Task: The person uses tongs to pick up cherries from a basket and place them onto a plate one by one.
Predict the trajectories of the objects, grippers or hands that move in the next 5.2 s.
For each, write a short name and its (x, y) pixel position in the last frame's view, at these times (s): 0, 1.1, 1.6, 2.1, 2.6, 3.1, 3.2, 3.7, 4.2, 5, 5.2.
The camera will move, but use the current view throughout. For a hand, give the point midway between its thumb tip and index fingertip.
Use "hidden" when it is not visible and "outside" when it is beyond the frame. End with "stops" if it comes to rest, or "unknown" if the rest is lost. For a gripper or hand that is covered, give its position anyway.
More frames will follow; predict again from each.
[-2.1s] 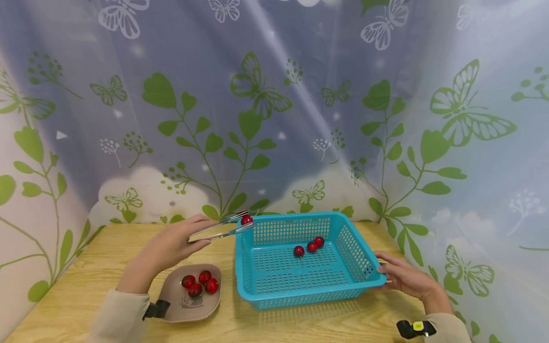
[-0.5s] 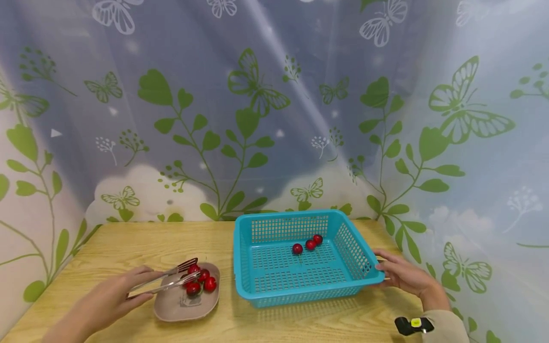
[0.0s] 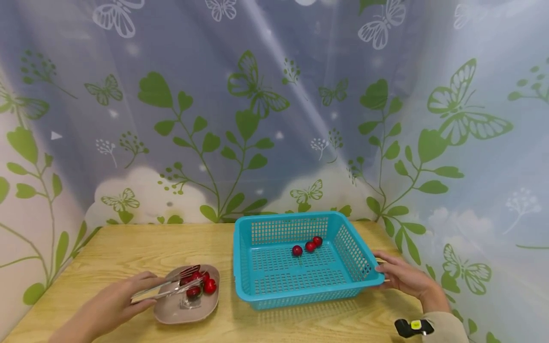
metal tongs: (169, 284) (171, 284) (176, 278) (183, 272) (192, 259) (200, 251) (202, 250) (215, 243) (233, 238) (260, 239) (267, 239)
red cherry: (196, 277) (182, 297) (182, 297) (182, 297) (182, 297) (182, 297) (182, 297) (182, 297) (182, 297) hidden hidden
left hand: (171, 286) (173, 284) (178, 279) (184, 272) (193, 261) (201, 251) (203, 249) (215, 242) (231, 237) (255, 238) (261, 236)

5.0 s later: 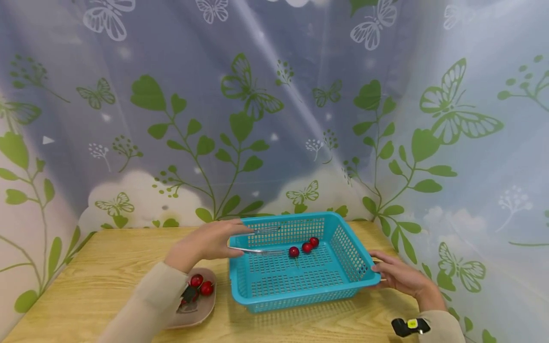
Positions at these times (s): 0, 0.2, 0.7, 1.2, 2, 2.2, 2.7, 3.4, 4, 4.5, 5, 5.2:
metal tongs: (256, 241) (263, 240) (275, 235) (284, 234) (285, 243) (283, 243) (292, 240) (291, 227) (277, 227) (259, 237) (247, 242) (243, 241)
red cherry: (293, 252) (293, 252) (293, 252) (293, 252) (293, 252) (294, 250) (303, 242) (310, 228) (300, 226) (286, 232) (272, 236) (268, 235)
left hand: (250, 240) (257, 238) (268, 232) (279, 231) (280, 239) (279, 239) (284, 236) (283, 227) (269, 228) (252, 238) (239, 246) (236, 246)

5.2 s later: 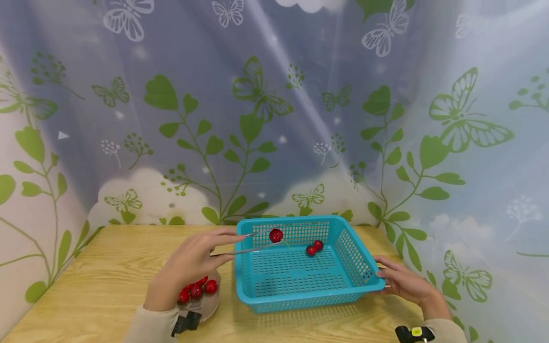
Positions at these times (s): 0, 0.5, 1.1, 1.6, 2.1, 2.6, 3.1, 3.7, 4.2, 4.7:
metal tongs: (250, 241) (236, 247) (224, 248) (216, 251) (196, 260) (190, 268) (181, 272) (180, 278) (175, 280) (175, 280)
red cherry: (275, 235) (263, 240) (253, 240) (245, 243) (226, 251) (220, 262) (211, 268) (209, 274) (205, 276) (207, 278)
left hand: (243, 245) (230, 249) (218, 251) (212, 253) (194, 263) (187, 270) (182, 272) (181, 277) (177, 280) (174, 281)

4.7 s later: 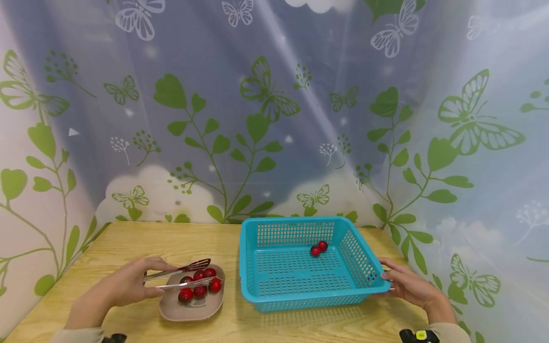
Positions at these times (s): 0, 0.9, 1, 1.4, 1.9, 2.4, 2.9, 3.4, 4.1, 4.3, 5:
metal tongs: (180, 276) (183, 270) (185, 267) (195, 256) (223, 241) (249, 230) (269, 226) (287, 225) (297, 230) (300, 232) (301, 245)
left hand: (180, 278) (184, 269) (186, 267) (196, 256) (224, 241) (248, 231) (266, 227) (282, 225) (292, 228) (294, 230) (294, 243)

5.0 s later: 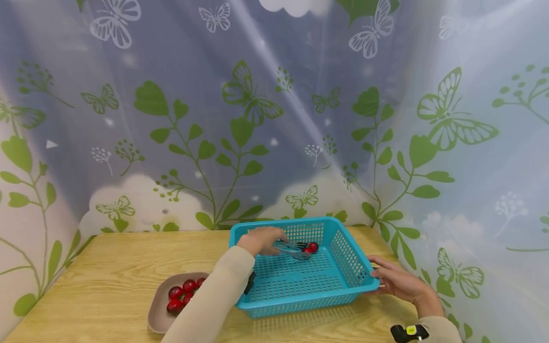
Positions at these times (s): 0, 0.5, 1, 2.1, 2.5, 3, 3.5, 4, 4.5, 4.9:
metal tongs: (292, 248) (293, 246) (295, 232) (277, 226) (269, 227) (253, 231) (237, 233) (220, 238) (196, 249) (176, 261)
red cherry: (307, 251) (312, 247) (319, 232) (305, 223) (298, 222) (283, 223) (267, 223) (251, 227) (228, 236) (212, 245)
left hand: (285, 245) (286, 244) (289, 232) (271, 228) (263, 230) (247, 232) (232, 235) (217, 239) (194, 251) (177, 263)

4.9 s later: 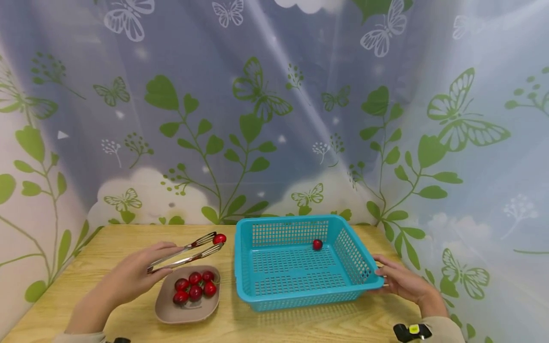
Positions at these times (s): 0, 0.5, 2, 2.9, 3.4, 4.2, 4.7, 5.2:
metal tongs: (184, 254) (172, 267) (165, 289) (188, 265) (224, 244) (263, 230) (286, 230) (295, 227)
red cherry: (220, 239) (207, 252) (201, 280) (201, 280) (201, 280) (201, 280) hidden hidden
left hand: (185, 256) (172, 268) (166, 290) (189, 266) (224, 244) (258, 232) (280, 230) (290, 228)

